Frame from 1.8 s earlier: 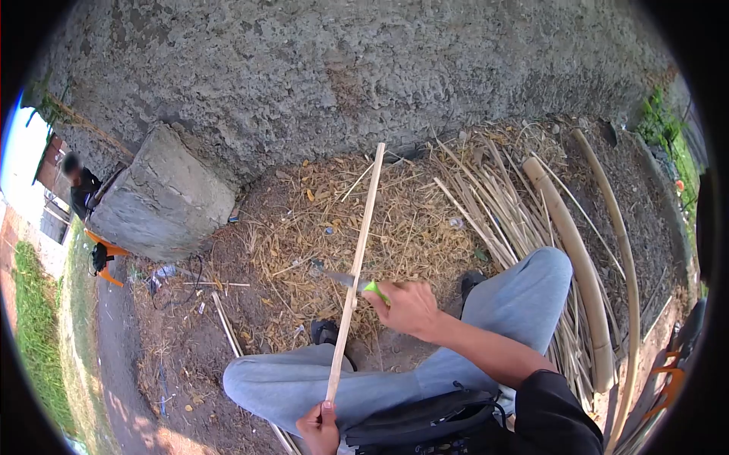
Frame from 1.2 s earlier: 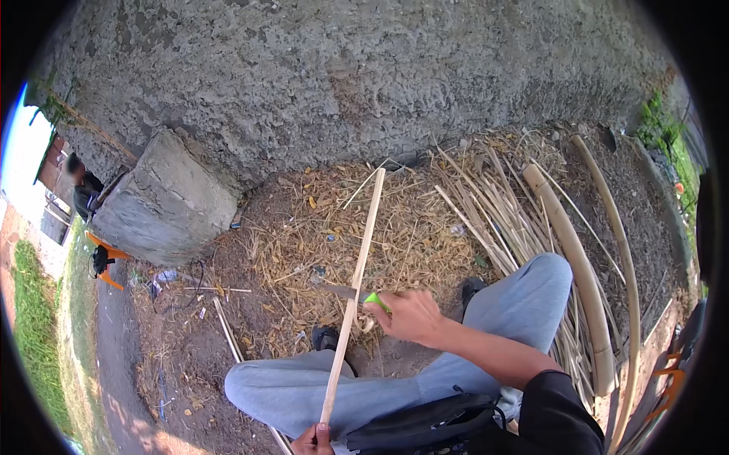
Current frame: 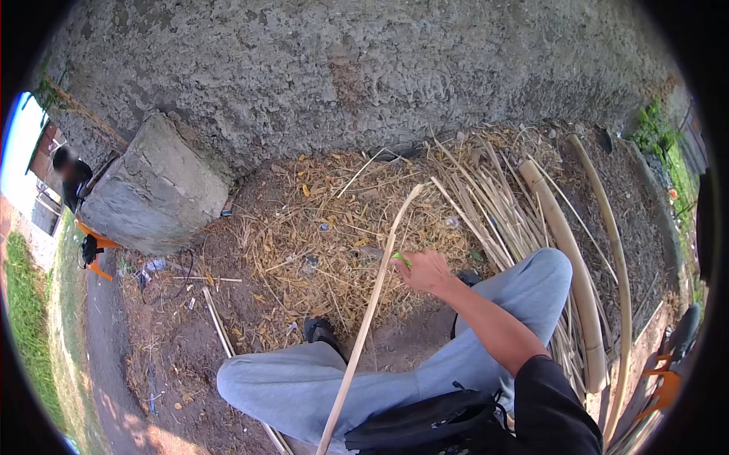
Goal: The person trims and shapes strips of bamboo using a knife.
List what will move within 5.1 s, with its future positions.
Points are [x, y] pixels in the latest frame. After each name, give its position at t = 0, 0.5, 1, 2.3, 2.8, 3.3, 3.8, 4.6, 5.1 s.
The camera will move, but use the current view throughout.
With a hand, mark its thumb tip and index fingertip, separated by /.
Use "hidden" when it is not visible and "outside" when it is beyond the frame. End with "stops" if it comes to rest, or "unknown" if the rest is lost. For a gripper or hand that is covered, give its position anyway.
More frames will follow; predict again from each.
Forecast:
green-handled knife: hidden hidden [414, 237] [453, 210] [475, 199] [487, 195] [462, 218] [585, 217] [643, 247]
thin bamboo strip: hidden hidden [299, 356] [363, 345] [357, 328] [345, 328] [274, 375] [232, 419] [232, 389]

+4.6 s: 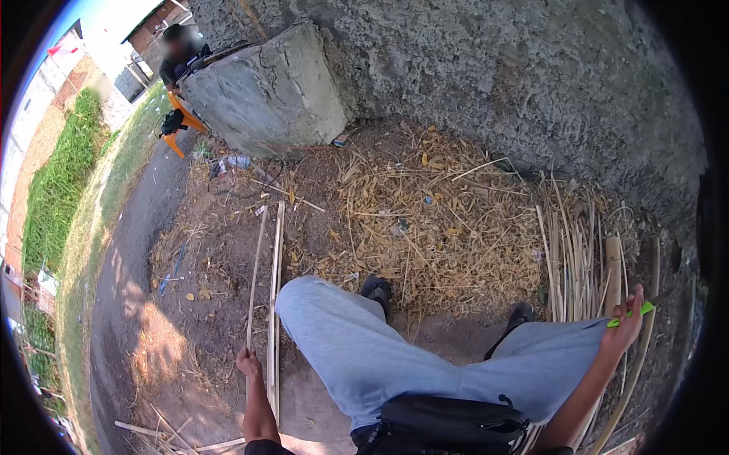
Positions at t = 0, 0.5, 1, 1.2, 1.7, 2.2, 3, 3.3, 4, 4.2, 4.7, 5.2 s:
green-handled knife: [649, 306] [669, 359] [632, 363] [577, 381] [565, 401] [571, 353] [564, 354] [568, 361] [590, 359] [594, 351] [625, 309] [611, 279]
thin bamboo strip: [249, 336] [268, 306] [290, 280] stops
wide pale bamboo strip: hidden hidden hidden hidden hidden hidden hidden [567, 343] [587, 341] [591, 332] [605, 258] [555, 229]
left hand: [252, 350]/[250, 349] [262, 335]/[257, 332] [258, 331]/[272, 339] [265, 323]/[274, 319] [340, 298]/[320, 276] [374, 331]/[372, 304] [365, 272]/[362, 250] [361, 271]/[356, 251] [362, 268]/[355, 249] [359, 269]/[352, 250] [421, 202]/[409, 182] [396, 149]/[404, 149]
right hand: [641, 292]/[639, 284] [666, 346]/[665, 338] [628, 353]/[618, 362] [571, 380]/[572, 386] [560, 404]/[559, 408] [570, 358]/[578, 352] [564, 363]/[566, 358] [566, 369]/[570, 363] [587, 357]/[591, 357] [591, 351]/[596, 351] [619, 306]/[628, 301] [603, 282]/[612, 267]

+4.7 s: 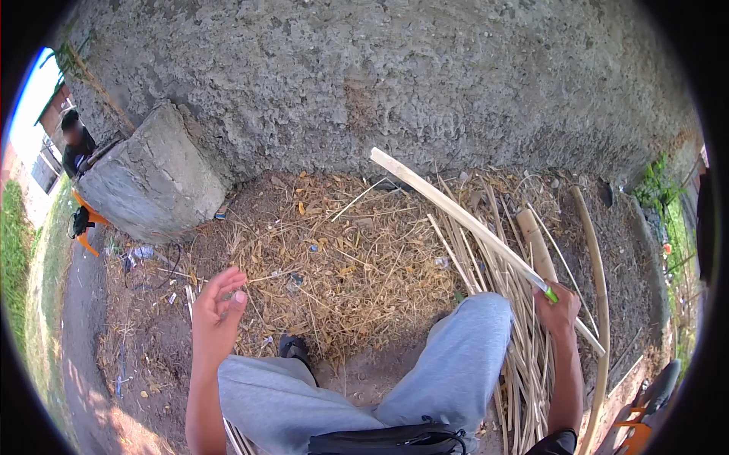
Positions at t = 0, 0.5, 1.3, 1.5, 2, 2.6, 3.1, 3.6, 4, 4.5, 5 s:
green-handled knife: [547, 291] [503, 284] [451, 289] [447, 295] [434, 292] [457, 271] [449, 272] [548, 240] [510, 268] [471, 265] [446, 251]
wide pale bamboo strip: [503, 251] [393, 272] [367, 280] [366, 287] [369, 285] [375, 238] [397, 275] [502, 180] [490, 249] [452, 257] [365, 142]
left hand: [242, 291]/[235, 269] [214, 244]/[224, 240] [201, 255]/[210, 254] [204, 260]/[215, 255] [203, 273]/[206, 262] [200, 268]/[199, 264] [299, 293]/[287, 271] [278, 287]/[250, 260] [291, 285]/[257, 258] [315, 307]/[310, 292] [280, 304]/[292, 310]
right hand: [537, 292]/[548, 282] [494, 291]/[499, 272] [443, 298]/[450, 281] [438, 303]/[445, 287] [428, 297]/[432, 282] [450, 273]/[453, 257] [453, 275]/[451, 265] [537, 243]/[546, 229] [525, 264]/[526, 251] [481, 254]/[481, 238] [434, 258]/[455, 241]

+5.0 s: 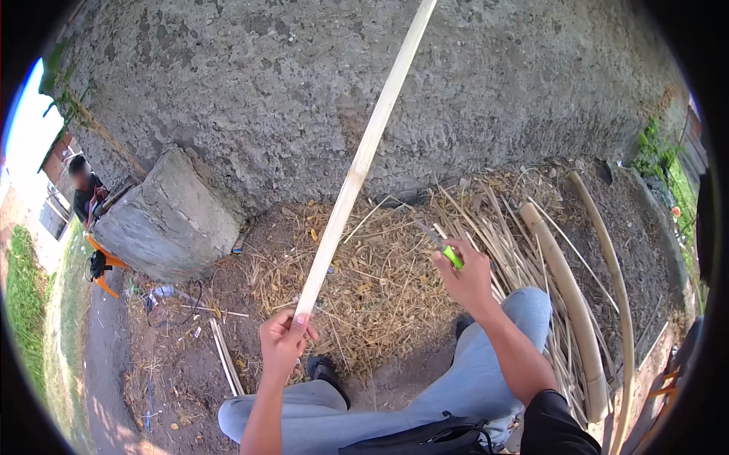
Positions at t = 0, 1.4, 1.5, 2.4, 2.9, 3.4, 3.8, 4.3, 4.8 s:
green-handled knife: [445, 249] [385, 300] [381, 298] [437, 244] [389, 323] [387, 317] [393, 295] [398, 294] [404, 288]
wide pale bamboo strip: [361, 165] [277, 303] [285, 299] [422, 231] [371, 298] [363, 311] [356, 324] [360, 337] [358, 358]
left hand: [305, 314]/[315, 319] [193, 314]/[197, 310] [207, 300]/[204, 296] [368, 295]/[366, 302] [333, 390]/[342, 395] [334, 398]/[346, 405] [334, 406]/[347, 413] [328, 429]/[337, 437] [323, 439]/outside
right hand: [435, 257]/[452, 239] [393, 301]/[381, 287] [390, 299]/[382, 287] [430, 250]/[423, 255] [392, 331]/[398, 326] [387, 323]/[397, 316] [392, 303]/[406, 305] [397, 303]/[410, 302] [404, 298]/[415, 299]

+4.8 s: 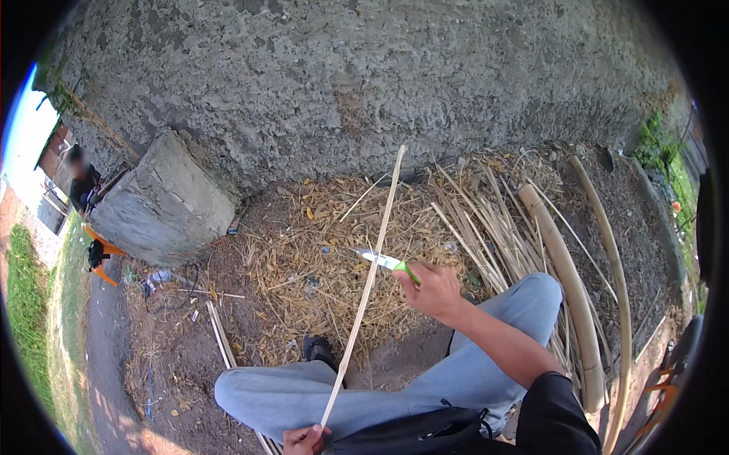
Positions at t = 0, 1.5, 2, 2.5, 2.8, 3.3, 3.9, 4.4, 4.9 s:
green-handled knife: [399, 265] hidden hidden [462, 246] [388, 301] [369, 323] [367, 325] [393, 275] [381, 309]
wide pale bamboo strip: [352, 339] hidden hidden [332, 361] [334, 332] [346, 324] [353, 330] [357, 347] [353, 357]

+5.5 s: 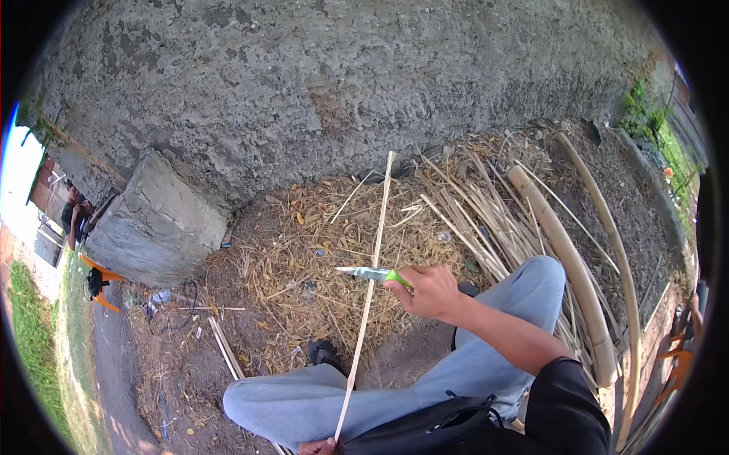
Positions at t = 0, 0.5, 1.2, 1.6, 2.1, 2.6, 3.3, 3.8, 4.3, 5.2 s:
green-handled knife: [388, 275] [437, 210] [367, 336] [365, 343] [364, 325] [368, 318] [377, 303] [401, 252] [388, 283] [361, 342]
wide pale bamboo strip: [353, 371] [353, 379] [348, 349] [346, 340] [342, 342] [340, 351] [342, 376] [341, 389] [336, 383] [325, 372]
left hand: [331, 438]/outside [321, 449]/outside [333, 415]/[327, 410] [330, 407]/[333, 416] [327, 409]/[336, 413] [322, 417]/[329, 434] [321, 434]/[332, 449] [313, 454]/outside unknown
right hand: [395, 271]/[404, 269] [432, 215]/[442, 228] [371, 346]/[384, 339] [367, 352]/[381, 344] [364, 332]/[379, 329] [367, 329]/[384, 327] [381, 306]/[393, 305] [401, 259]/[413, 267] unknown

